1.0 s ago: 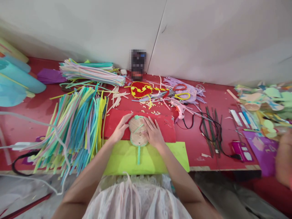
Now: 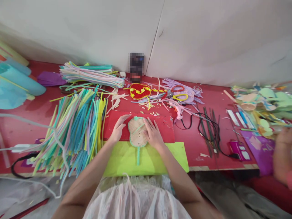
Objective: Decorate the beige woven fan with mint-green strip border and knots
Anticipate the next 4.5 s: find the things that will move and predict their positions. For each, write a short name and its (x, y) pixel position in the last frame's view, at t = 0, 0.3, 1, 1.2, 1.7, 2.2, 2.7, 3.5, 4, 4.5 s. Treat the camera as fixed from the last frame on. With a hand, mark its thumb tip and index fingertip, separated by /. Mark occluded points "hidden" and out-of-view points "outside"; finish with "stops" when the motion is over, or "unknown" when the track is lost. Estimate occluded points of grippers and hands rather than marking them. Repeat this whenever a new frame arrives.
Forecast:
left hand: (126, 126)/(129, 116) (127, 125)/(130, 117) (132, 121)/(133, 114) (137, 121)/(138, 116) (137, 122)/(137, 121) (137, 118)/(139, 117) (135, 118)/(138, 117) (135, 119)/(138, 117) (136, 118)/(138, 117) (135, 120)/(137, 119)
right hand: (144, 131)/(144, 119) (149, 128)/(147, 119) (147, 126)/(143, 124) (148, 127)/(143, 125) (148, 129)/(143, 127) (149, 126)/(146, 123) (149, 123)/(146, 121) (146, 127)/(144, 126) stops

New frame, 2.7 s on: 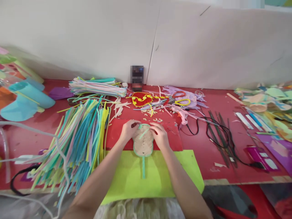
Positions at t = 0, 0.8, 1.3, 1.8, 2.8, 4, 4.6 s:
right hand: (152, 130)/(149, 128) (150, 133)/(147, 132) (150, 133)/(147, 132) (150, 134)/(146, 133) (148, 130)/(148, 129) (149, 131)/(146, 128) (154, 125)/(149, 120)

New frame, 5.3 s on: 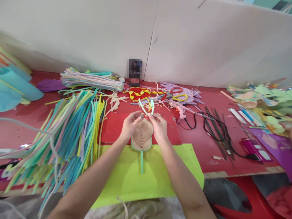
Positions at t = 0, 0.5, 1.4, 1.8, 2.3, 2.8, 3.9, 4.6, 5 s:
mint-green knotted pipe cleaner strip: (149, 109) (145, 112) (144, 116) (148, 112) (153, 113) (145, 122) (151, 115) (151, 115) (154, 112)
left hand: (141, 116)/(141, 112) (140, 117)/(139, 116) (138, 117)/(138, 117) (138, 118)/(140, 118) (138, 116)/(140, 115) (142, 118)/(143, 120) (142, 118)/(142, 118) (142, 120)/(143, 120) (139, 118)/(146, 114)
right hand: (150, 115)/(149, 114) (148, 116)/(147, 115) (142, 119)/(142, 119) (143, 119)/(142, 121) (147, 117)/(146, 118) (147, 120)/(143, 118) (146, 118)/(144, 119) (145, 119)/(145, 122) (149, 115)/(149, 119)

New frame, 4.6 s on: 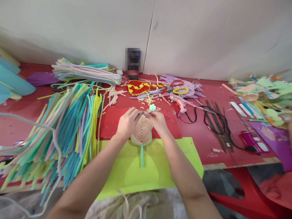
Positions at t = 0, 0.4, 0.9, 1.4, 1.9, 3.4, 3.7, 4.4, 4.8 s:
mint-green knotted pipe cleaner strip: (151, 109) (155, 106) (148, 95) (152, 81) (145, 76) (132, 99) (131, 100) (131, 101) (132, 103)
left hand: (142, 114)/(143, 114) (139, 112)/(147, 107) unknown
right hand: (145, 113)/(145, 117) (149, 108)/(150, 113) (148, 92)/(142, 94) (150, 85)/(144, 81) (153, 85)/(154, 69) (180, 88)/(185, 88) (196, 81)/(189, 93) (139, 110)/(137, 110) (141, 109)/(140, 111)

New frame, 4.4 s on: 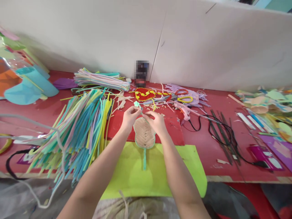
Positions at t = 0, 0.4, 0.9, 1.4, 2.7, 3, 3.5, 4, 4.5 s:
mint-green knotted pipe cleaner strip: (138, 106) (139, 108) (143, 104) (147, 104) (144, 120) stops
left hand: (142, 110)/(141, 111) (143, 111)/(142, 112) (145, 112)/(146, 110) (146, 112)/(145, 111) (142, 118)/(142, 117) (139, 114)/(139, 114) (141, 117)/(142, 117) stops
right hand: (145, 114)/(143, 115) (146, 114)/(145, 115) (148, 112)/(147, 113) (148, 112)/(148, 112) (149, 122)/(150, 122) (149, 123)/(151, 123) stops

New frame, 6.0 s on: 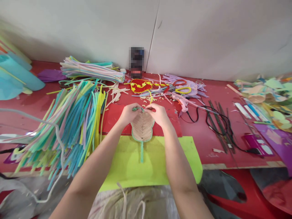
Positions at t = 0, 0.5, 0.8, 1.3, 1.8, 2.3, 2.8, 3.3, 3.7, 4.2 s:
mint-green knotted pipe cleaner strip: (138, 109) (139, 106) (138, 106) (137, 98) (146, 99) (145, 98) (143, 98) (140, 101) (143, 99) (142, 102)
right hand: (145, 109)/(145, 110) (146, 105)/(147, 107) (146, 105)/(146, 107) (143, 105)/(144, 106) (146, 103)/(147, 105) (146, 102)/(146, 104) (145, 105)/(146, 108) stops

